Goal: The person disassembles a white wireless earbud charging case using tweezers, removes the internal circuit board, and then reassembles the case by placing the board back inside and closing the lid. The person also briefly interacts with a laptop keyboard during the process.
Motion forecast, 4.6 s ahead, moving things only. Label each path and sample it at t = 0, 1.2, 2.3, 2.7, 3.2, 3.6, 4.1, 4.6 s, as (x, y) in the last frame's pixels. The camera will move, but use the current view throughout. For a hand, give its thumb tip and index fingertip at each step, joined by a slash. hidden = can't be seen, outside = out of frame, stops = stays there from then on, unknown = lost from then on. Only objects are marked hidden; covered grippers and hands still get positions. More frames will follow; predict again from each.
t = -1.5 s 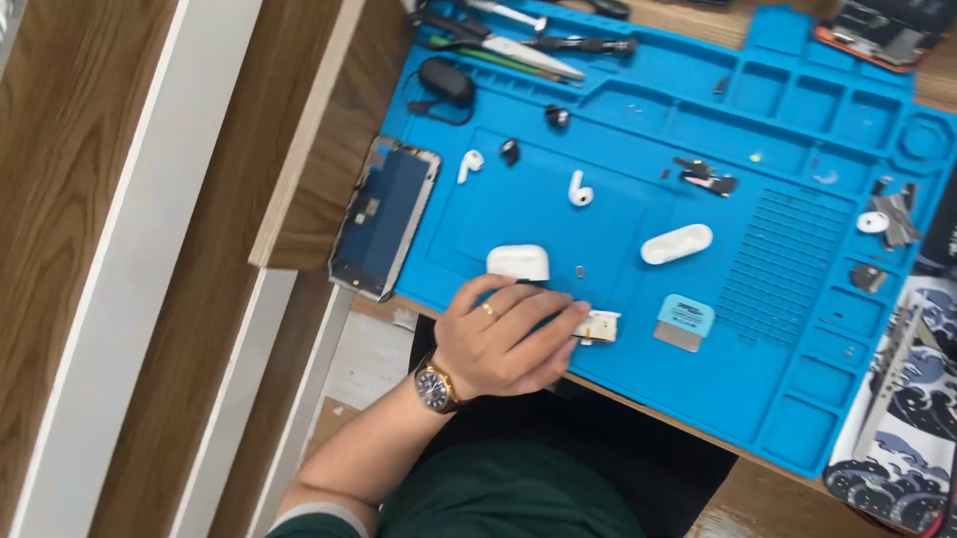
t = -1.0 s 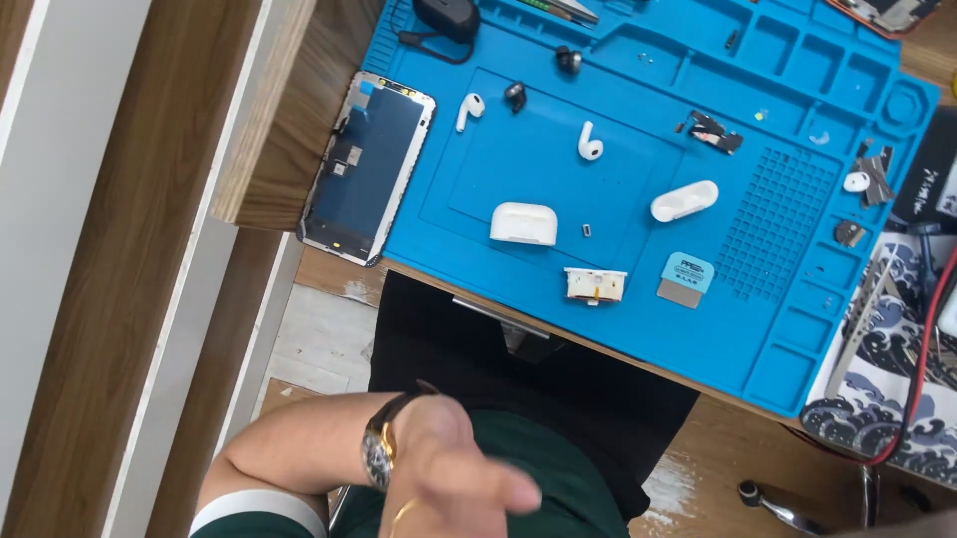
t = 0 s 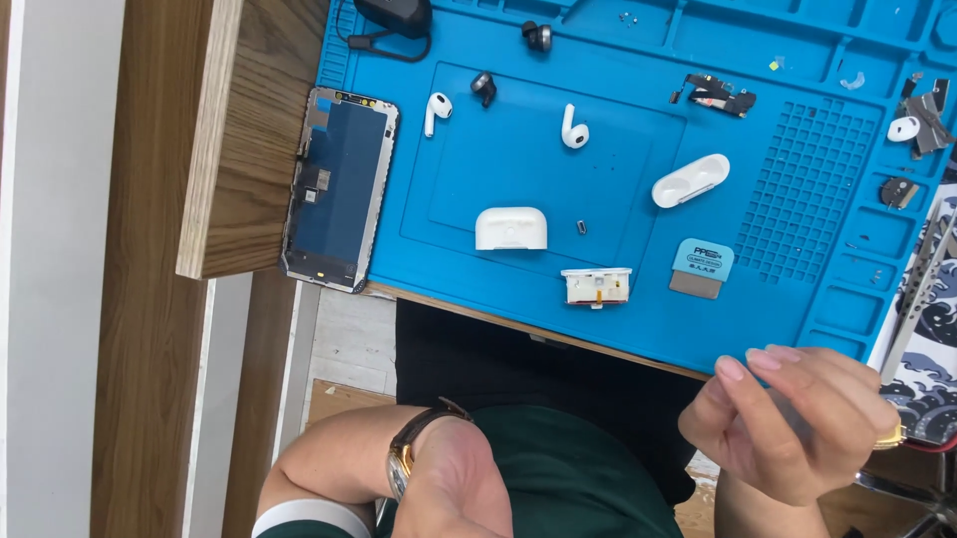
white earbud case outer shell: (511, 230) (523, 227) (665, 360) (665, 347) (668, 343) (668, 338) (665, 369) (660, 371)
left hand: outside (516, 223)/(532, 214) (649, 361)/(658, 347) (642, 348)/(645, 346) (646, 347)/(644, 344) (640, 342)/(642, 338) (647, 357)/(645, 338) (642, 370)/(637, 340)
right hand: (723, 376)/(722, 364) (703, 381)/(710, 362) (671, 368)/(689, 355) (677, 356)/(681, 353) (681, 347)/(678, 356) (668, 342)/(680, 345) (656, 384)/(695, 335) (633, 407)/(676, 321)

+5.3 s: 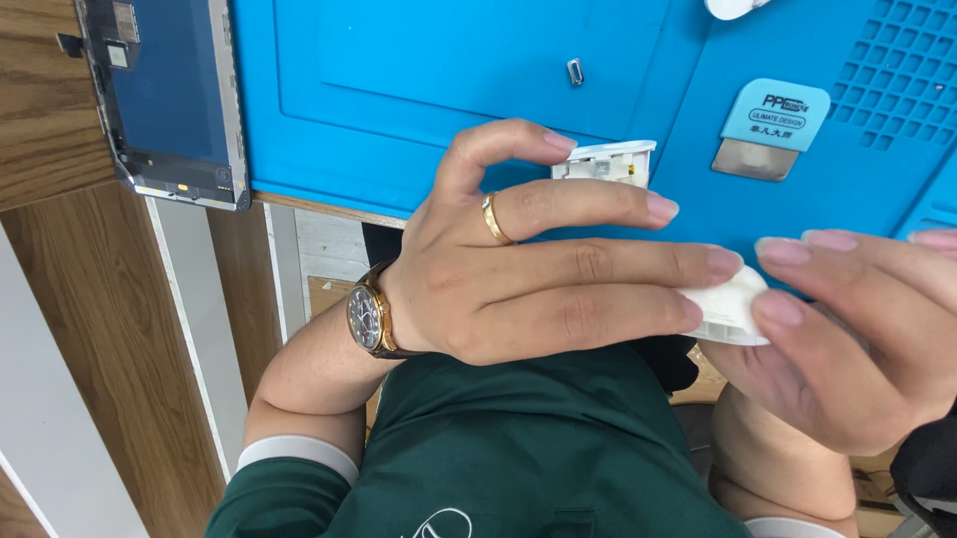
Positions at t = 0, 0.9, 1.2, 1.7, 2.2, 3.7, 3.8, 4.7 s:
white earbud case outer shell: (706, 299) (694, 282) (689, 285) (679, 289) (689, 269) (748, 289) (713, 277) (719, 264)
left hand: (651, 304)/(702, 297) (652, 329)/(673, 307) (652, 324)/(681, 296) (660, 294)/(670, 257) (679, 295)/(675, 246) (664, 327)/(688, 305) (659, 311)/(687, 298) (643, 304)/(676, 291)
right hand: (700, 320)/(786, 326) (707, 317)/(746, 312) (694, 327)/(726, 336) (669, 306)/(705, 265) (675, 290)/(714, 252) (768, 321)/(787, 290) unknown

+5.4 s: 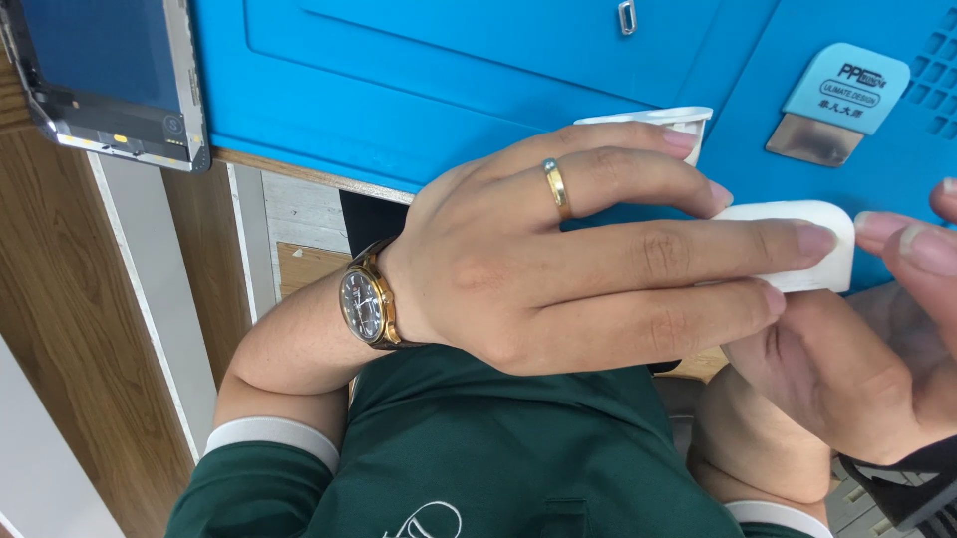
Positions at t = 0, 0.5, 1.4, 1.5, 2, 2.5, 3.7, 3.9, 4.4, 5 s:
white earbud case outer shell: (778, 247) (783, 258) (792, 269) (796, 273) (784, 263) (792, 268) (785, 267) (783, 265) (779, 266) (798, 286)
left hand: (724, 305)/(768, 281) (717, 332)/(758, 293) (721, 342)/(762, 299) (715, 336)/(752, 309) (719, 314)/(757, 302) (728, 337)/(763, 311) (723, 349)/(756, 309) (726, 343)/(759, 309) (726, 347)/(756, 308) (760, 327)/(788, 320)
right hand: (781, 263)/(788, 291) (776, 269)/(804, 282) (810, 267)/(809, 288) (808, 279)/(814, 293) (761, 290)/(791, 297) (757, 306)/(789, 309) (755, 312)/(787, 310) (752, 310)/(785, 308) (754, 303)/(777, 305) (752, 322)/(867, 387)

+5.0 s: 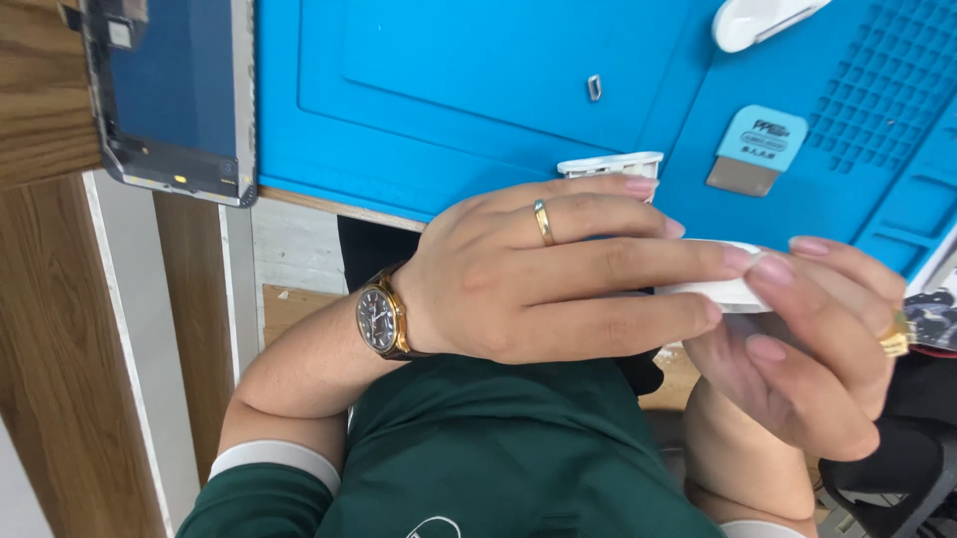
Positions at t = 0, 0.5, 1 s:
white earbud case outer shell: (715, 276) (629, 303) (590, 315)
left hand: (686, 302)/(704, 296) (581, 310)/(604, 289) (562, 314)/(580, 314)
right hand: (691, 312)/(774, 353) (718, 292)/(806, 203) unknown

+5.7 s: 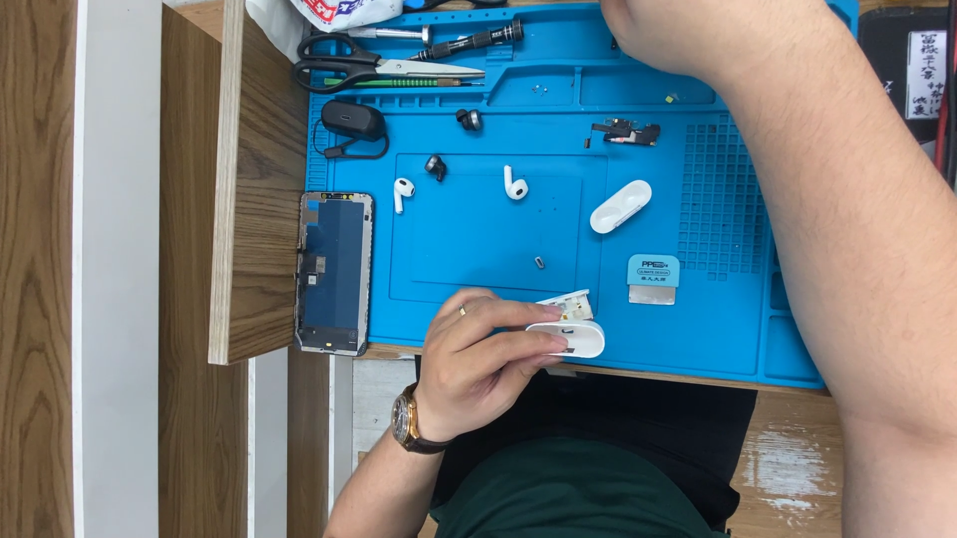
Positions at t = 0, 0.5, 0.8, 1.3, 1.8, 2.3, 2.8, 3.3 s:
white earbud case outer shell: (565, 339) (560, 341) (550, 328) (485, 274) (467, 272) (515, 316) (514, 308) (496, 324)
earbud case inner assembly with circuit board: (565, 309) (565, 309) (565, 309) (565, 309) (594, 340) (647, 349) (644, 344) (633, 328)
left hand: (558, 355)/(560, 341) (552, 358)/(553, 342) (539, 344)/(544, 331) (480, 284)/(485, 269) (454, 300)/(460, 258) (517, 337)/(526, 293) (503, 318)/(513, 295) (509, 320)/(526, 303)

